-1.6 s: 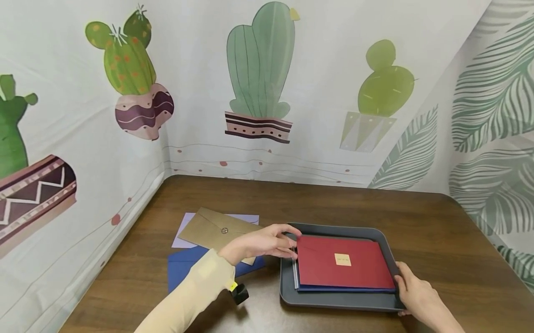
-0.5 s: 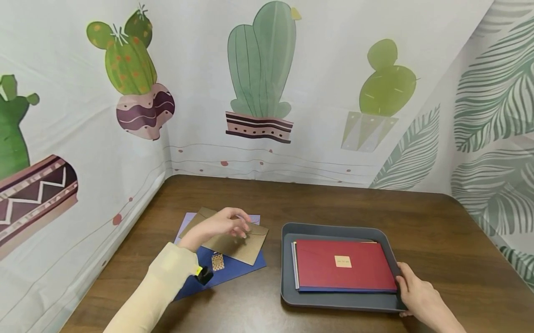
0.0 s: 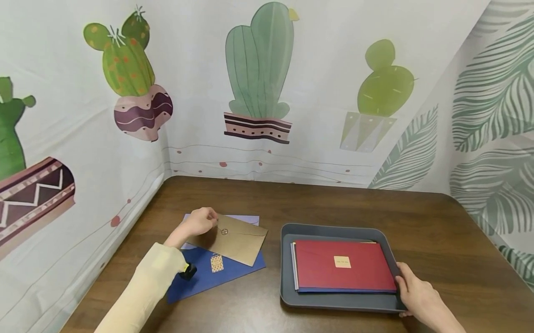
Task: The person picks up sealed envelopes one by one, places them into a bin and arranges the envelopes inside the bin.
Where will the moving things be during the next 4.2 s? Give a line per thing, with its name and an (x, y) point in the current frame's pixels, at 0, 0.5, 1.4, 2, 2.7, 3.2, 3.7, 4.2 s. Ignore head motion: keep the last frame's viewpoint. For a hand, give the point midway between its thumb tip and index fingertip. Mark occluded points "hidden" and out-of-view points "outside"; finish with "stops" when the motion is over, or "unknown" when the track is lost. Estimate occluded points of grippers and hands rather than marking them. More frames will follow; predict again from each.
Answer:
gold envelope with round seal: (225, 237) (224, 237) (221, 235) (214, 237) (213, 237) (219, 234) (220, 236) (223, 240)
left hand: (213, 220) (207, 216) (201, 214) (189, 219) (182, 220) (185, 219) (185, 220) (188, 225)

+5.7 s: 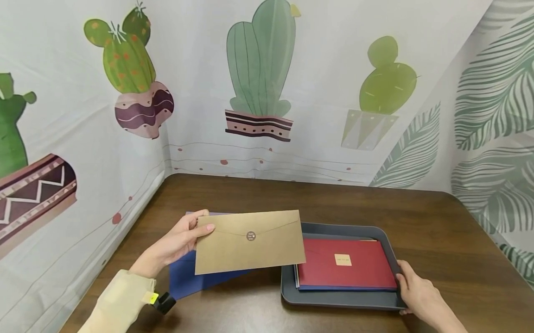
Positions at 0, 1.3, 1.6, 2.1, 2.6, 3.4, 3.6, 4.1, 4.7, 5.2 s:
gold envelope with round seal: (250, 241) (275, 248) (278, 249) (284, 250) (293, 250) (311, 252) (316, 256) (328, 258) (340, 259) (341, 260)
left hand: (207, 225) (234, 229) (238, 230) (245, 229) (247, 230) (271, 233) (275, 235) (286, 238) (298, 242) (296, 243)

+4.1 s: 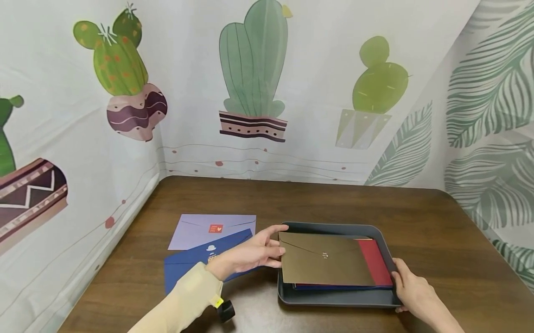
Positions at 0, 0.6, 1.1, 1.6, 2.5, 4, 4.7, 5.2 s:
gold envelope with round seal: (325, 258) (337, 259) (339, 260) (342, 263) stops
blue envelope with patterned sticker: (201, 259) (201, 259) (201, 259) (201, 259) (212, 267) (212, 262) (215, 249) (218, 245)
left hand: (282, 239) (294, 242) (292, 244) (285, 242) (199, 257) (171, 263) (178, 237) (180, 234)

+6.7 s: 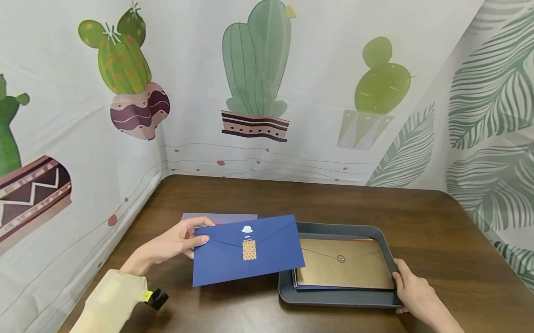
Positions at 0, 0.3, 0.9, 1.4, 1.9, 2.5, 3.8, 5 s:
blue envelope with patterned sticker: (248, 251) (254, 251) (265, 249) (278, 249) (288, 251) (297, 253) (320, 255) (341, 260)
left hand: (209, 234) (216, 234) (226, 232) (239, 230) (250, 230) (261, 234) (280, 233) (286, 236)

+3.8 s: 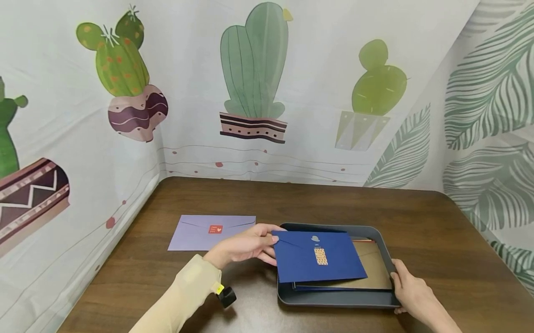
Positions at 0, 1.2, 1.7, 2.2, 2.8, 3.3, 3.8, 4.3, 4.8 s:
blue envelope with patterned sticker: (319, 256) (343, 262) stops
lavender envelope with red sticker: (213, 232) (213, 232) (213, 232) (213, 232) (211, 235) (214, 236) (216, 229) (214, 236) (224, 241)
left hand: (279, 234) (285, 237) (252, 229) (196, 217) (192, 229) (187, 232) (187, 222) (187, 222) unknown

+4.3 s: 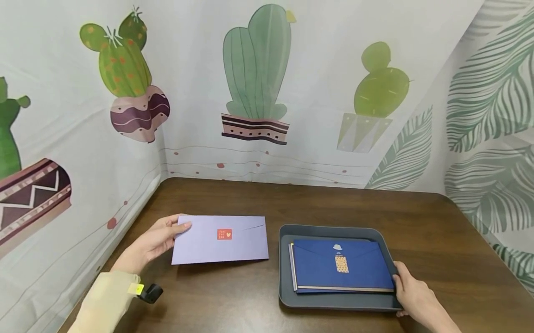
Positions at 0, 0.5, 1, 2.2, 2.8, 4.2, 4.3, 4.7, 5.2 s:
lavender envelope with red sticker: (222, 239) (233, 245) (245, 252) (280, 264) (299, 265) (327, 261) (329, 261) (332, 261) hidden

